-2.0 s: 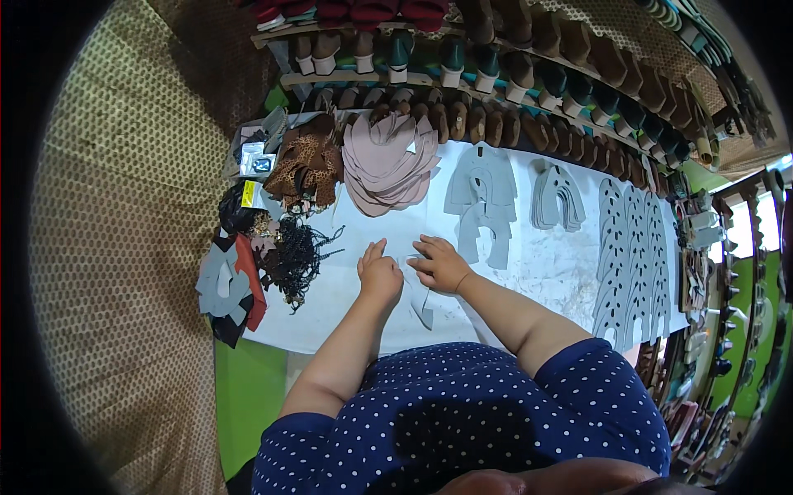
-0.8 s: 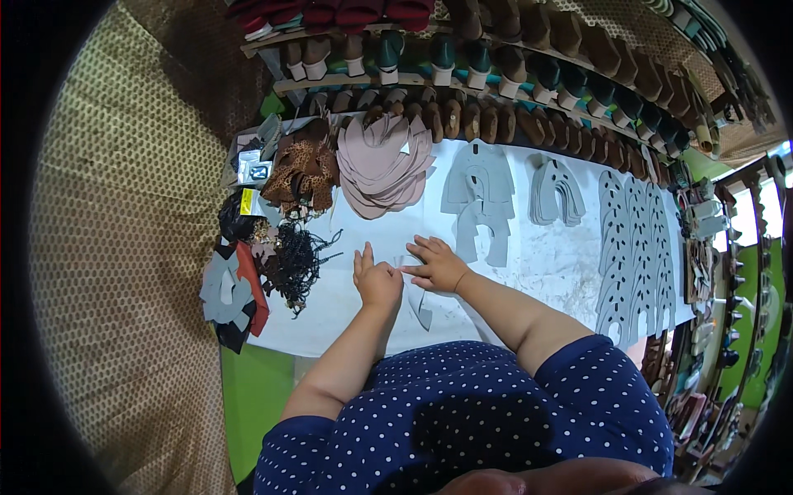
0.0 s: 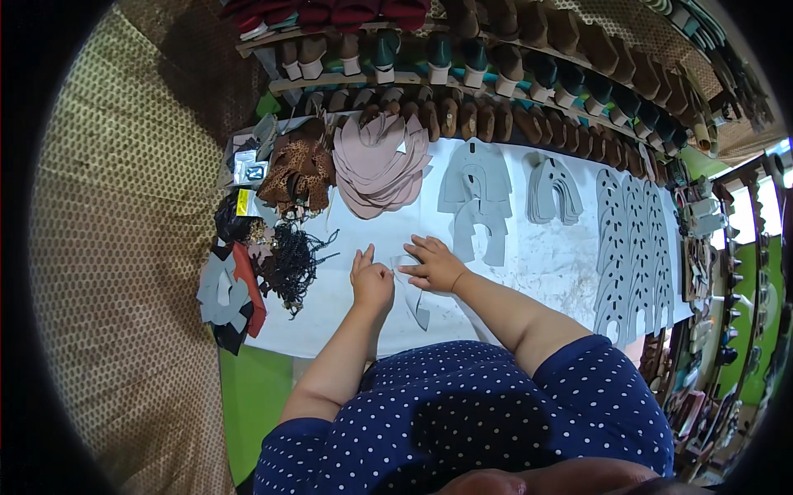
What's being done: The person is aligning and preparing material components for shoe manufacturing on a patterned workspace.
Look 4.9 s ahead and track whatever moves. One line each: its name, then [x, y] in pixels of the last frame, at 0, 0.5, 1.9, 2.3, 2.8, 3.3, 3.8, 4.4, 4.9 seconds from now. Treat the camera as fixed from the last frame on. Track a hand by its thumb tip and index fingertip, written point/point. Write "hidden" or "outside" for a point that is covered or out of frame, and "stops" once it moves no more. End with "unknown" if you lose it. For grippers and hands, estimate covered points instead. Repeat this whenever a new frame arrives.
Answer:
grey U-shaped shoe upper: [406, 278] [406, 279] [388, 279] stops
left hand: [390, 273]/[388, 277] [388, 274]/[385, 278] [347, 297]/[326, 267] [272, 297]/[262, 282] [285, 298]/[281, 295] [288, 298]/[277, 283] [291, 301]/[272, 278] [281, 296]/[264, 279] [270, 291]/[264, 284]

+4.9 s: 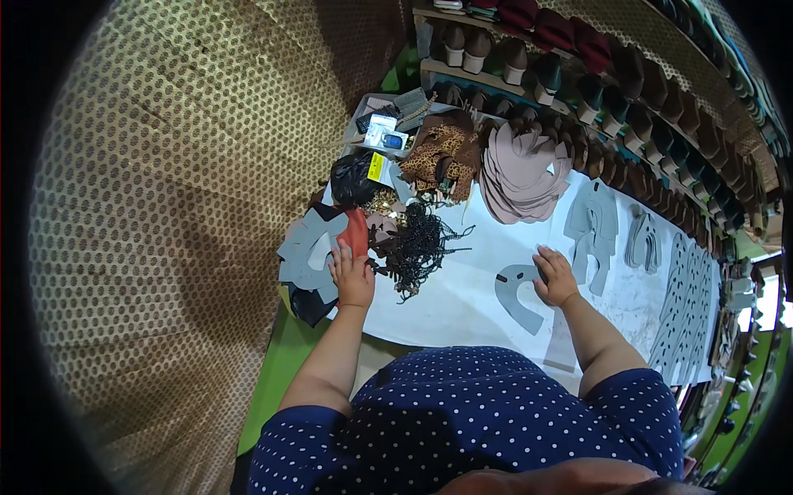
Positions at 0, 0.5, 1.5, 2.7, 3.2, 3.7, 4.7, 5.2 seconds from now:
grey U-shaped shoe upper: [506, 285] [505, 285] [502, 281] [509, 278] [567, 246] [473, 270] [479, 272] [481, 274]
small black strip: [519, 275] [519, 275] [515, 275] [517, 276] [497, 268] [478, 260] stops
small black strip: hidden [374, 274] [489, 277] hidden hidden [461, 274] [474, 279] [480, 282]
left hand: [367, 268]/[363, 259] [380, 270]/[378, 268] [495, 283]/[491, 260] [499, 278]/[500, 265] [564, 249]/[556, 236] [464, 275]/[454, 265] [469, 287]/[478, 278] [472, 291]/[478, 282]
right hand: [537, 282]/[536, 257] [534, 281]/[534, 257] [554, 305]/[557, 301] [564, 305]/[566, 301] [564, 304]/[567, 300] [564, 305]/[566, 301] [488, 283]/[489, 279] [499, 299]/[491, 285]

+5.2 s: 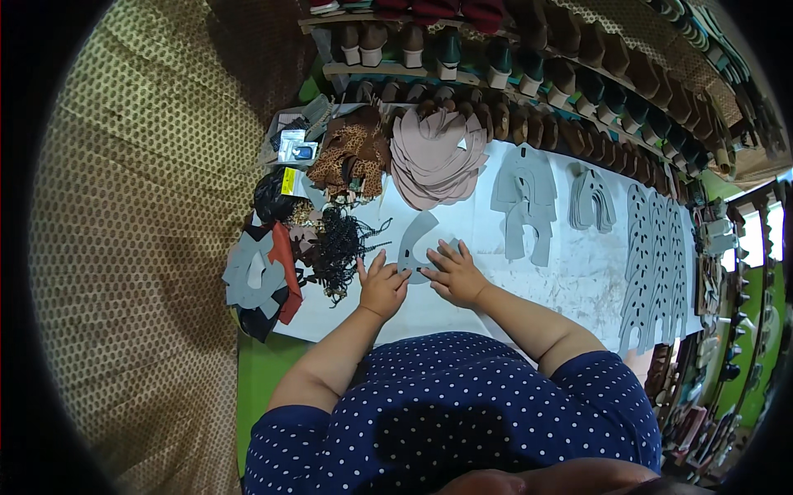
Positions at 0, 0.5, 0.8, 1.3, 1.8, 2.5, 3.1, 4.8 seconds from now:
grey U-shaped shoe upper: [410, 265] [412, 262] [420, 257] [436, 254] [437, 253] [437, 253] [437, 253] [425, 258]
small black strip: [413, 272] [407, 272] [414, 268] [425, 283] [422, 285] [421, 286] [421, 286] [421, 266]
left hand: [406, 283]/[411, 273] [410, 276]/[406, 250] [416, 275]/[403, 237] [415, 283]/[413, 250] [413, 276]/[413, 270] [413, 271]/[412, 273] stops
right hand: [435, 286]/[424, 273] [432, 287]/[421, 272] [435, 286]/[422, 271] [437, 289]/[432, 274] [436, 286]/[432, 277] [436, 286]/[432, 278] [435, 286]/[432, 278] [441, 275]/[443, 244]

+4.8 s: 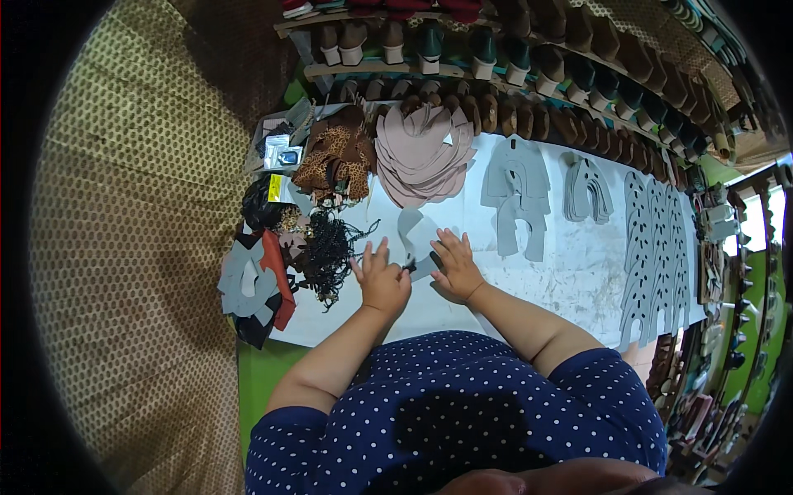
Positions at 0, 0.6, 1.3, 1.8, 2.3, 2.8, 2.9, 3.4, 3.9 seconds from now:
grey U-shaped shoe upper: [413, 259] [396, 252] stops
left hand: [408, 276]/[399, 277] [424, 288]/[413, 251] [329, 302]/[302, 275] [332, 299]/[308, 270] unknown
right hand: [432, 274]/[432, 243] [429, 274]/[430, 246] [410, 278]/[408, 239] [377, 273]/[374, 230] [369, 288]/[363, 243] [370, 287]/[361, 244] unknown

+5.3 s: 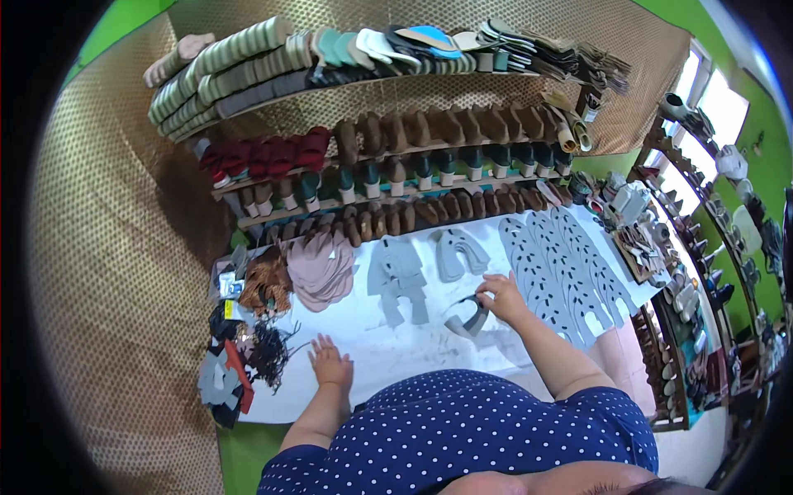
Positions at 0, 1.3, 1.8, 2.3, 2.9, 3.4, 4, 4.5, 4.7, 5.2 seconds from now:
grey U-shaped shoe upper: [471, 308] [452, 242] stops
grey U-shaped shoe upper: [389, 252] [389, 252] [389, 252] [388, 248] [399, 304] [408, 338] [404, 342] [337, 354] stops
right hand: [479, 299]/[480, 295] [451, 238]/[453, 229] [400, 266]/[400, 252] [394, 256]/[394, 253] [405, 308]/[403, 306] [421, 338]/[418, 334] [449, 303]/[445, 291] [463, 316]/[461, 310] [455, 321]/[453, 315] [422, 339]/[423, 334]

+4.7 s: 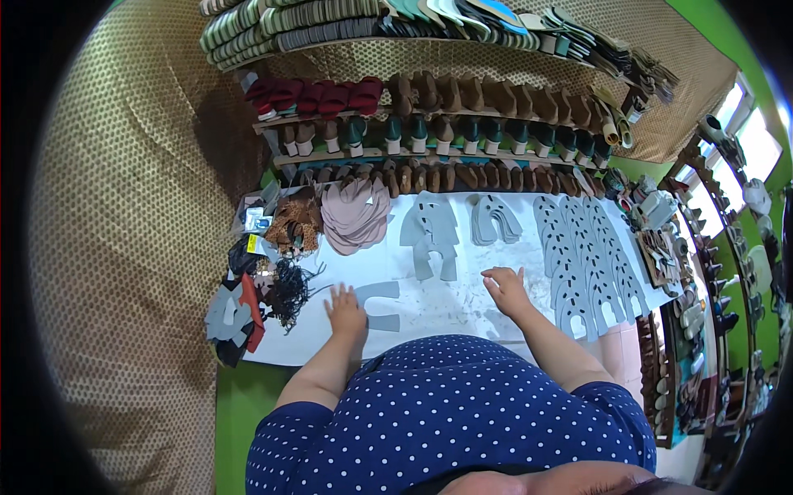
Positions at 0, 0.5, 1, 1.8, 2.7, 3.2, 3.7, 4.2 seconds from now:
small black strip: hidden hidden hidden [278, 307] [374, 294] [372, 297] stops
left hand: [362, 307]/[349, 286] [370, 323]/[355, 297] [296, 340]/[261, 323] [302, 343]/[270, 324] [295, 344]/[261, 325] [291, 346]/[261, 326] [304, 341]/[286, 321] [361, 315]/[355, 311]
right hand: [486, 281]/[484, 276] [451, 295]/[451, 291] [363, 321]/[366, 315] [284, 311]/[285, 311] [376, 287]/[379, 287] [377, 292]/[378, 292] [377, 299]/[374, 289] [382, 315]/[369, 301]

